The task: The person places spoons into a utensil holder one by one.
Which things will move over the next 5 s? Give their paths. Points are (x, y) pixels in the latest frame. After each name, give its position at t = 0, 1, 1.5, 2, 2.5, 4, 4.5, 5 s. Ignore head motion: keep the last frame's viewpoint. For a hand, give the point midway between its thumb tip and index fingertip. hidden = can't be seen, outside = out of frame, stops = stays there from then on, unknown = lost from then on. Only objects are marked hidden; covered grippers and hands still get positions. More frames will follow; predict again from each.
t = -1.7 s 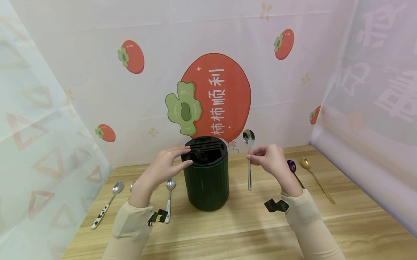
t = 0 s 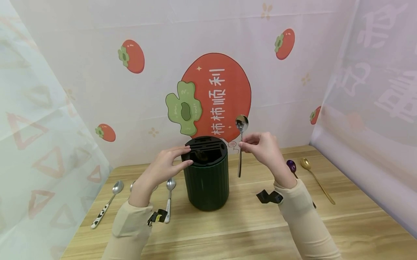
long silver spoon: (241, 146) (237, 137) (234, 133) (231, 130) (229, 128) (221, 138) (220, 140) (220, 141)
right hand: (241, 145) (237, 135) (234, 131) (231, 129) (229, 126) (221, 135) (219, 137) (219, 139)

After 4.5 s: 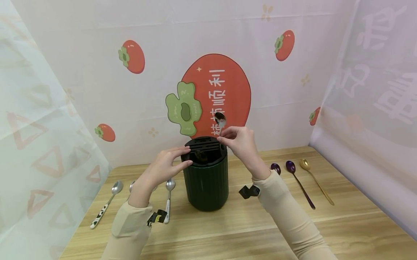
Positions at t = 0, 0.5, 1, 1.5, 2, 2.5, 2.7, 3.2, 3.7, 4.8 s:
long silver spoon: (220, 140) (220, 142) (219, 144) (220, 150) hidden hidden hidden hidden hidden hidden
right hand: (219, 138) (219, 139) (218, 142) (219, 143) (232, 145) (247, 151) (250, 153) (260, 159) (268, 164) (280, 175)

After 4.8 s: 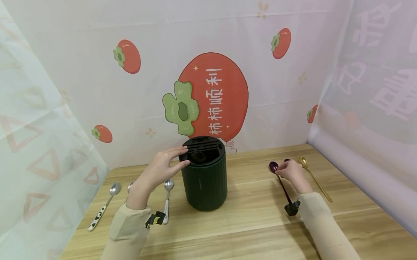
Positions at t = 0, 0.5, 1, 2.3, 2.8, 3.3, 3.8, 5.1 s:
long purple spoon: (282, 184) (282, 184) (282, 184) (279, 185) (279, 185) (278, 182) (277, 180) (275, 172)
right hand: (279, 173) (281, 179) (282, 181) (280, 183) (278, 183) (278, 179) (276, 176) (273, 167)

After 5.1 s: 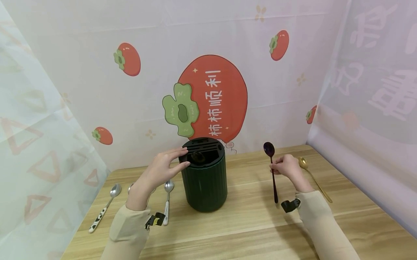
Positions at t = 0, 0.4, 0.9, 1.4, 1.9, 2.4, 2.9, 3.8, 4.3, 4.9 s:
long purple spoon: (273, 172) (270, 168) (266, 164) (263, 161) (257, 158) (251, 154) (248, 149) (242, 144) (236, 138) (231, 132)
right hand: (272, 167) (269, 163) (266, 159) (262, 156) (257, 153) (251, 149) (247, 143) (241, 139) (235, 134) (229, 127)

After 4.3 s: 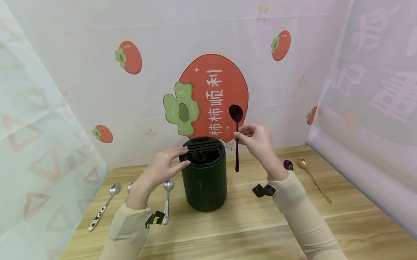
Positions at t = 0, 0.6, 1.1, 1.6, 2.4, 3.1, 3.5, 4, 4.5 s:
long purple spoon: (237, 138) (232, 132) (227, 127) (225, 124) (219, 124) (217, 130) (217, 133) (216, 136) (217, 139)
right hand: (236, 134) (230, 127) (226, 123) (223, 119) (218, 118) (216, 124) (216, 128) (215, 132) (215, 134)

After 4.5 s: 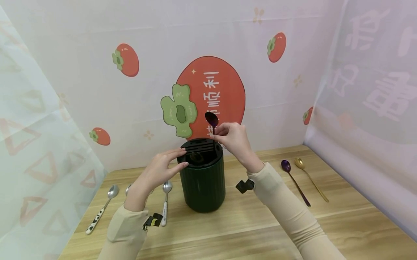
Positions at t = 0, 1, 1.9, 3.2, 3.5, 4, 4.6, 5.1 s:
long purple spoon: (214, 140) (214, 146) (198, 155) stops
right hand: (212, 136) (212, 141) (244, 137) (272, 152) (276, 156) (281, 161) (287, 169) (291, 174)

